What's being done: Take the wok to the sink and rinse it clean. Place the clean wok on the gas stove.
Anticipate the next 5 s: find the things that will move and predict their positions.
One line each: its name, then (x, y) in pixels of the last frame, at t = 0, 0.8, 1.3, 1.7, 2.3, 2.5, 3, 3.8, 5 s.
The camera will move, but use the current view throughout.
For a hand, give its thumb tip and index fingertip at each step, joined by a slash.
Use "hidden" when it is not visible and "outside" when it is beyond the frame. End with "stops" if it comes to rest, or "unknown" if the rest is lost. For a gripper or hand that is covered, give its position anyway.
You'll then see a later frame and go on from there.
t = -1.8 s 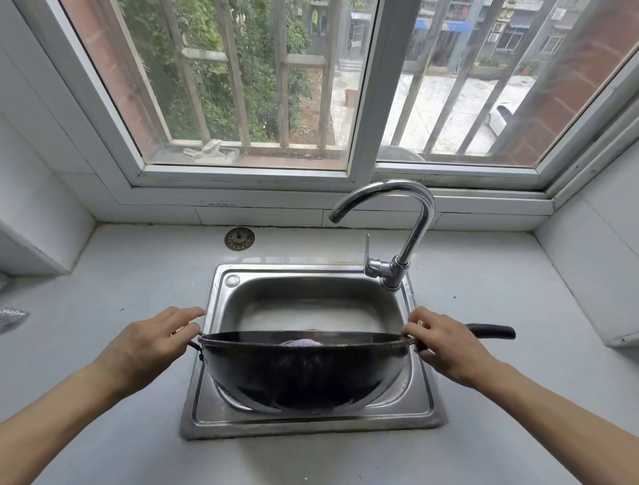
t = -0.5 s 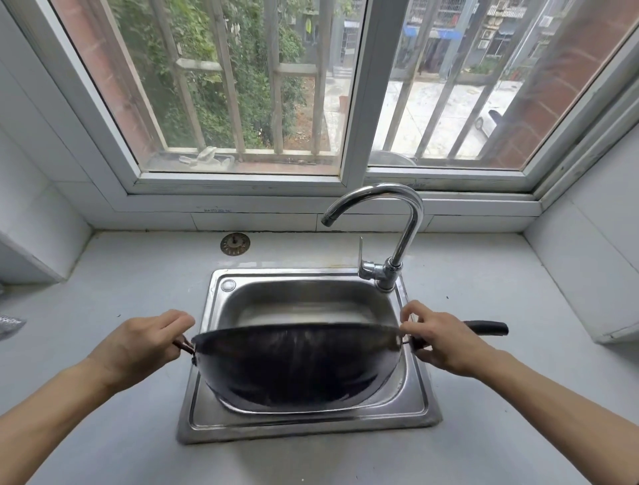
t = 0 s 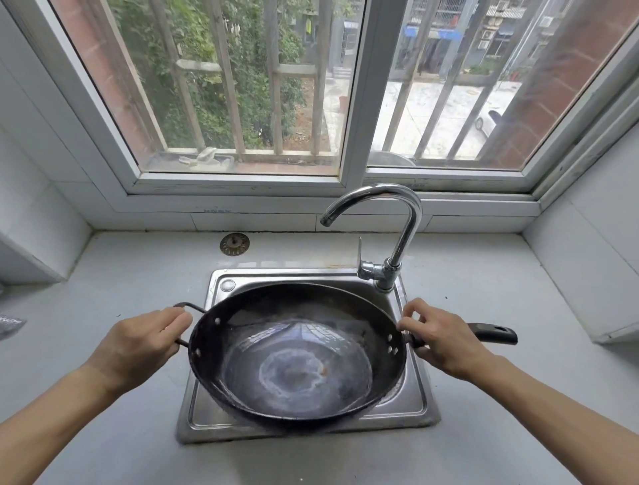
black wok with long handle: (298, 354) (298, 357) (307, 369) (310, 389) outside outside hidden hidden hidden
left hand: (163, 328)/(178, 326) (153, 332)/(162, 340) (163, 360)/(161, 361) (161, 371)/(163, 360) (319, 426)/(324, 423) outside outside unknown
right hand: (421, 351)/(404, 332) (426, 347)/(402, 328) (437, 349)/(413, 334) (471, 398)/(437, 374) outside outside unknown

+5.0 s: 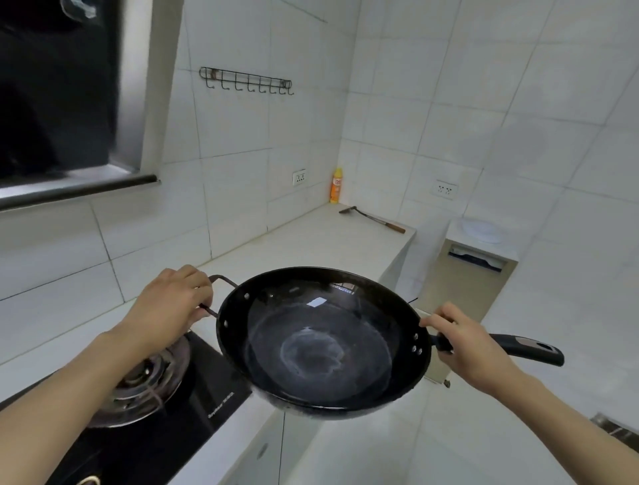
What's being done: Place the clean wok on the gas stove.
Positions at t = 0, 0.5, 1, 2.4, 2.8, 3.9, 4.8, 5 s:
black wok with long handle: (323, 341) (333, 295) (300, 276) (255, 286) (254, 289) (255, 290) (257, 281) (252, 284)
left hand: (201, 325)/(200, 313) (242, 291)/(244, 280) (215, 291)/(217, 279) (170, 315)/(179, 301) (167, 318)/(178, 306) (250, 305)/(246, 300) (257, 330)/(254, 326) (250, 341)/(248, 330)
right hand: (442, 352)/(420, 332) (410, 300)/(395, 284) (363, 268)/(349, 258) (314, 278)/(297, 266) (311, 281)/(296, 270) (311, 286)/(299, 276) (298, 312)/(296, 302) (292, 318)/(292, 308)

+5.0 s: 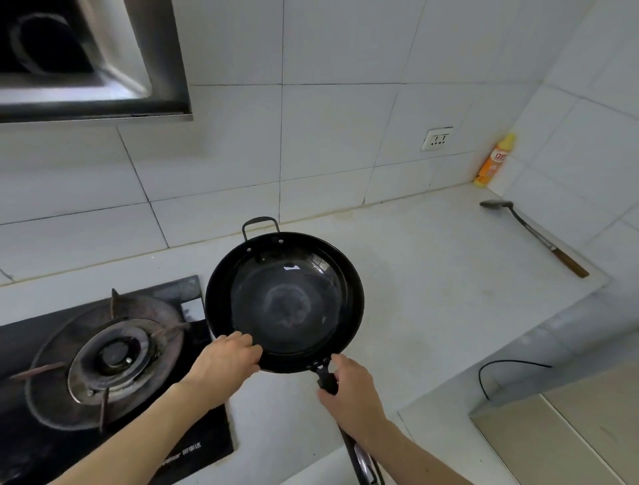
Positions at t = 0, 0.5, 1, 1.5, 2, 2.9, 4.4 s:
black wok with long handle: (285, 302) (296, 306) (292, 307) (302, 300) (299, 321) (285, 320) (302, 304)
left hand: (248, 385)/(247, 375) (269, 376)/(269, 356) (293, 377)/(286, 361) (313, 365)/(306, 359) (300, 417)/(299, 407) (273, 394)/(270, 392) (302, 367)/(296, 362)
right hand: (316, 386)/(325, 366) (332, 384)/(335, 355) (339, 365)/(332, 351) (350, 341)/(347, 344) (345, 367)/(343, 375) (323, 369)/(320, 374) (341, 349)/(339, 352)

